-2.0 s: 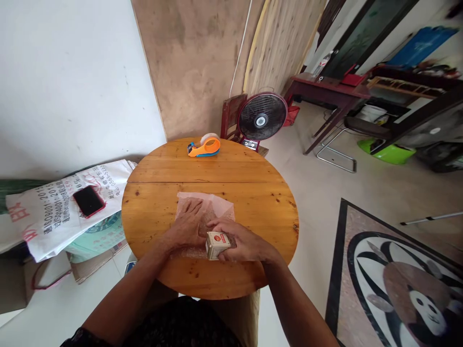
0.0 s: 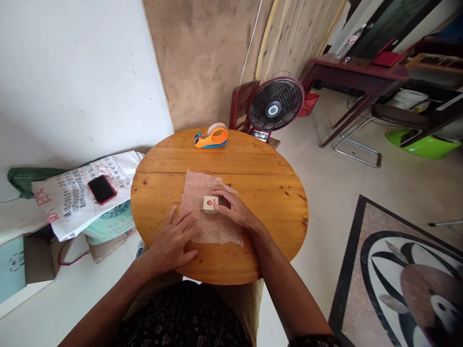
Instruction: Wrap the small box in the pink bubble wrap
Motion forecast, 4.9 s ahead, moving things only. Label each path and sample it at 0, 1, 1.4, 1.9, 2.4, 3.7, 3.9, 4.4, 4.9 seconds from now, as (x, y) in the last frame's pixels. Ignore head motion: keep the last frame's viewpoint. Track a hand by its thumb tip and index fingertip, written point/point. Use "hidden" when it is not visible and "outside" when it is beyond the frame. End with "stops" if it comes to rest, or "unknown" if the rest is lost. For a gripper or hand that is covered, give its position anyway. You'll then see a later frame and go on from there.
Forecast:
pink bubble wrap sheet: (211, 211) (208, 194) (201, 194) (202, 194) (202, 193) (202, 196) (206, 196) stops
left hand: (192, 246)/(202, 230) (202, 198)/(197, 202) (133, 203)/(133, 193) (103, 232)/(87, 238) unknown
right hand: (214, 207)/(210, 196) (215, 199)/(217, 196) (213, 197)/(217, 198) (214, 197)/(216, 197) (214, 197)/(216, 197) (215, 197)/(218, 199) (215, 197)/(217, 199) (213, 196)/(215, 199) (220, 205)/(216, 196)

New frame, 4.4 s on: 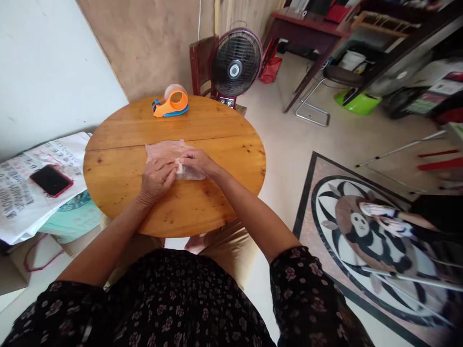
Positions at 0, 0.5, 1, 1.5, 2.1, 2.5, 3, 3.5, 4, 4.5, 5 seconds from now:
left hand: (176, 168)/(180, 167) (176, 167)/(179, 166) (176, 165)/(179, 166) (175, 169)/(177, 168) (176, 168)/(178, 166) (177, 169)/(180, 166) (173, 169)/(174, 160) (155, 171)/(150, 170) (161, 169)/(161, 168) (159, 169)/(157, 168) (160, 167)/(158, 175)
right hand: (180, 160)/(183, 163) (188, 168)/(184, 161) (188, 167)/(184, 161) (187, 163)/(185, 162) (188, 159)/(190, 162) (195, 163)/(192, 163) (183, 176)/(175, 159) (184, 178)/(175, 154) (186, 174)/(177, 169) (188, 175)/(174, 169) (189, 174)/(174, 170)

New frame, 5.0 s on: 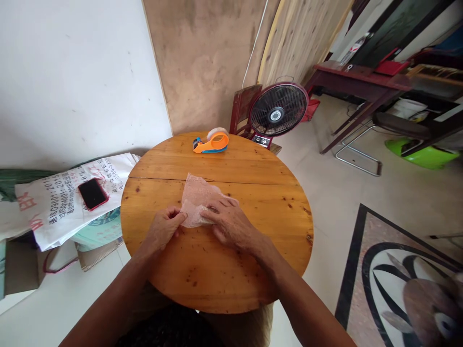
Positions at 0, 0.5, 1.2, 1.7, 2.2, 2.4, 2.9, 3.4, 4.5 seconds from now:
pink bubble wrap sheet: (200, 202) (210, 200) (218, 207) (219, 207) (216, 208) (213, 205) (208, 200) (210, 198) (214, 200)
left hand: (189, 213)/(184, 219) (204, 214)/(201, 219) (205, 226)/(214, 222) (208, 223)/(215, 223) (206, 223)/(216, 222) (208, 222)/(216, 223) (202, 226)/(216, 227) (209, 216)/(206, 220) (212, 219)/(221, 197)
right hand: (217, 226)/(202, 218) (218, 223)/(205, 216) (236, 223)/(232, 205) (230, 218)/(236, 210) (228, 209)/(231, 216) (222, 207)/(225, 214) (215, 209)/(212, 208) unknown

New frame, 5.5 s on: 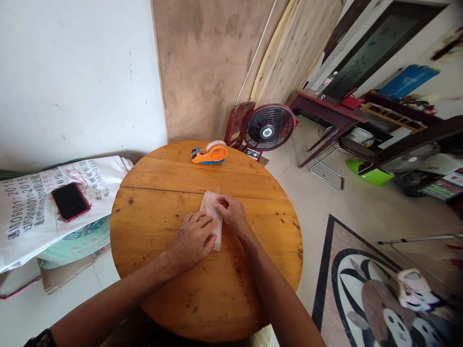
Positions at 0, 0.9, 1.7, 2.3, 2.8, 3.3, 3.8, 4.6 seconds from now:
pink bubble wrap sheet: (212, 216) (213, 217) (211, 229) (209, 241) (208, 239) (212, 233) (214, 230) (213, 238)
left hand: (213, 235)/(220, 224) (214, 236)/(221, 228) (208, 232)/(205, 214) (201, 240)/(210, 226) (201, 244)/(209, 229) (206, 239)/(210, 224) (216, 235)/(217, 217) (217, 236)/(218, 223)
right hand: (217, 205)/(215, 200) (217, 201)/(219, 203) (220, 224)/(220, 224) (217, 244)/(213, 246) (215, 250)/(208, 244) (216, 236)/(215, 231) (220, 219)/(214, 219) (217, 232)/(213, 223)

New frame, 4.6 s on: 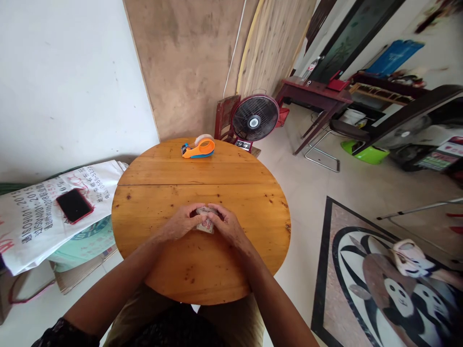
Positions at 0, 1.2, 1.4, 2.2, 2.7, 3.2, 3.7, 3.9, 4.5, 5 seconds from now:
left hand: (207, 217)/(210, 208) (208, 214)/(210, 210) (208, 213)/(209, 211) (203, 211)/(206, 209) (205, 210)/(206, 218) (203, 209)/(206, 211) (200, 209)/(207, 209) (201, 209)/(207, 208) (201, 217)/(207, 211) (201, 217)/(206, 210)

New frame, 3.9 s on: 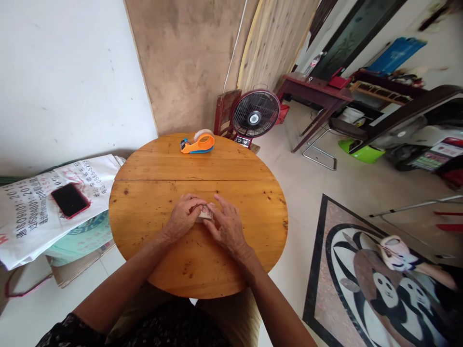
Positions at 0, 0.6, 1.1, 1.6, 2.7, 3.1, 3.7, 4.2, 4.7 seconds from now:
right hand: (208, 219)/(208, 204) (209, 218)/(210, 202) (208, 218)/(208, 202) (207, 217)/(205, 204) (213, 218)/(212, 204) (215, 217)/(213, 204) (214, 200)/(210, 192) (209, 198)/(207, 188) (207, 194)/(203, 194)

